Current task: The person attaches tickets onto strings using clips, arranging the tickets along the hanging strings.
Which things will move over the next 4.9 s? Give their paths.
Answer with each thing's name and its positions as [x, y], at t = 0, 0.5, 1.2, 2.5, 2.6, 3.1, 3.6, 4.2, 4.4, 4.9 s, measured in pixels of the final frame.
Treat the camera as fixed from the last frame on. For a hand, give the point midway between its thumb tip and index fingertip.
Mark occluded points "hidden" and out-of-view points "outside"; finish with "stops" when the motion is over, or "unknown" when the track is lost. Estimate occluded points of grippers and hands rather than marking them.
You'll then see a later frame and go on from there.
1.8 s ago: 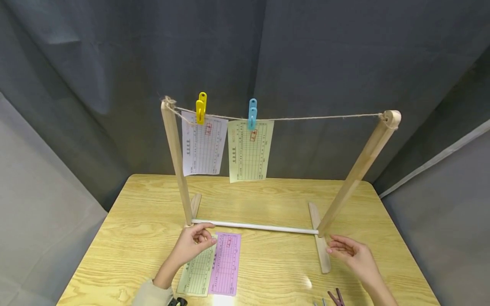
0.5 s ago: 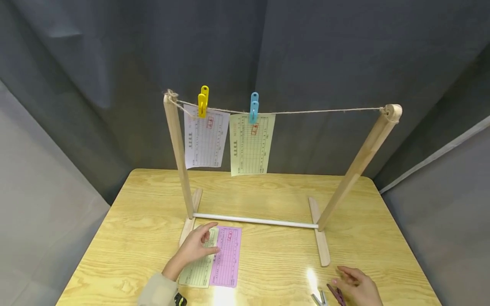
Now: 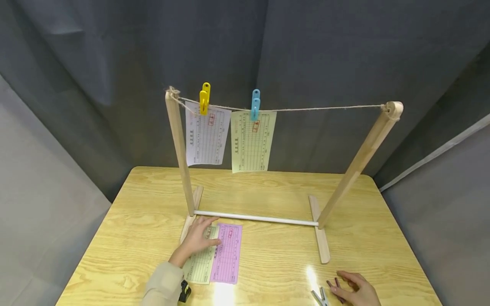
pink paper ticket: [227, 254] [227, 254] [227, 254] [228, 247] [228, 246] [229, 238] [232, 227] [240, 219] [241, 221] [246, 219]
purple clothespin: [337, 290] [337, 290] [335, 286] [337, 288] [337, 287] [336, 278] [335, 274] [337, 264] [337, 260] [336, 255]
left hand: [228, 227] [230, 225] [231, 225] [232, 225] [232, 223] [234, 214] [238, 206] [244, 211] [245, 211] [248, 209]
right hand: [338, 274] [336, 281] [334, 278] [336, 274] [336, 272] [338, 262] [338, 257] [341, 248] [341, 245] [341, 243]

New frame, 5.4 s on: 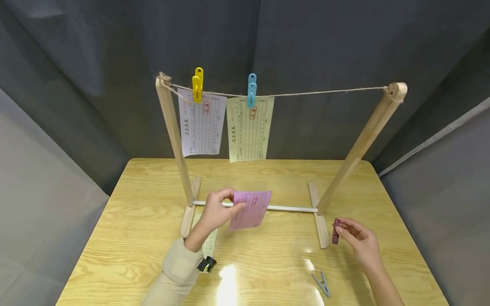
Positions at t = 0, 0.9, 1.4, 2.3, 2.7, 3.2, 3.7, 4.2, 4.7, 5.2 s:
pink paper ticket: [250, 210] [260, 193] [267, 185] [279, 162] [284, 153] [290, 141] [295, 136] [295, 132] stops
purple clothespin: [336, 232] [340, 197] [342, 179] [346, 141] [341, 122] [335, 95] [322, 75] [310, 75] [303, 86] [302, 90]
left hand: [250, 202] [258, 182] [264, 173] [275, 150] [280, 139] [287, 126] [289, 118] [290, 116] stops
right hand: [342, 221] [346, 188] [350, 171] [356, 134] [352, 115] [347, 89] [333, 69] [320, 66] [310, 75] [309, 81]

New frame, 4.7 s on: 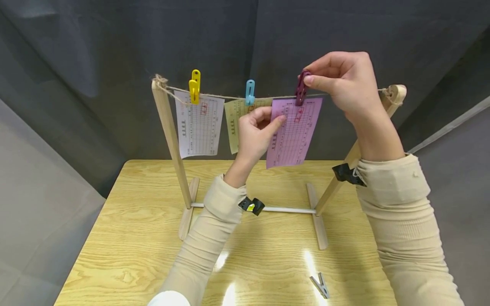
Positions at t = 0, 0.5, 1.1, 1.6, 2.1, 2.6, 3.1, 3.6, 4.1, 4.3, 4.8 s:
left hand: [288, 116] [289, 114] [289, 115] [289, 115] [287, 116] [280, 124] [265, 139] [255, 158] [240, 174] [233, 179] [223, 202]
right hand: [309, 77] [308, 83] [309, 84] [315, 77] [330, 82] [341, 107] [343, 136] [346, 157] [342, 178] [340, 186] [337, 215]

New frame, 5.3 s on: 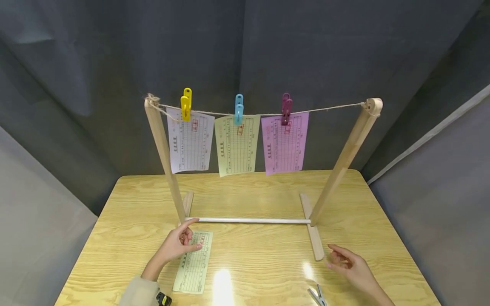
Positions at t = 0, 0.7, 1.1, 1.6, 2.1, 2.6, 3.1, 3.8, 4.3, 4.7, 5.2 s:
pale green paper ticket: [194, 263] [194, 263] [194, 263] [194, 263] [194, 263] [200, 261] [196, 255] [202, 249] [208, 239] [215, 238] [222, 233]
gray clothespin: [318, 297] [318, 297] [318, 297] [319, 297] [321, 291] [321, 284] [322, 284] [321, 278] [323, 260] [327, 249] [333, 236]
left hand: [209, 231] [204, 235] [206, 236] [205, 238] [204, 241] [205, 239] [207, 232] [210, 221] [217, 229] [222, 228] [230, 223]
right hand: [333, 251] [330, 275] [325, 287] [324, 288] [329, 291] [330, 284] [323, 279] [318, 270] [324, 254] [330, 245] [340, 229]

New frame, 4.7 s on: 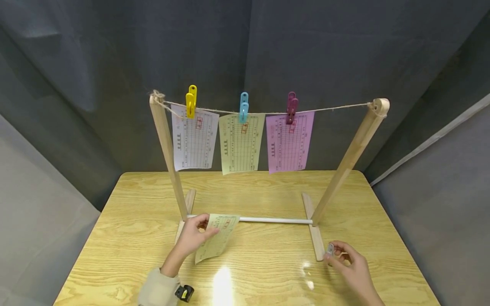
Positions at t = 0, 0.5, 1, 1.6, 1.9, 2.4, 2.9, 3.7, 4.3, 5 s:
pale green paper ticket: [217, 236] [226, 231] [237, 225] [262, 218] [272, 215] [284, 200] [296, 186] [324, 156] [333, 146] [332, 143]
gray clothespin: [331, 250] [338, 236] [345, 218] [353, 197] [358, 184] [362, 166] [371, 147] [369, 85] [357, 88] [352, 91]
left hand: [224, 227] [232, 221] [241, 215] [264, 209] [273, 208] [282, 194] [294, 179] [324, 145] [330, 132] [330, 130]
right hand: [332, 246] [342, 229] [350, 214] [359, 194] [365, 182] [370, 163] [381, 142] [379, 80] [369, 80] [365, 78]

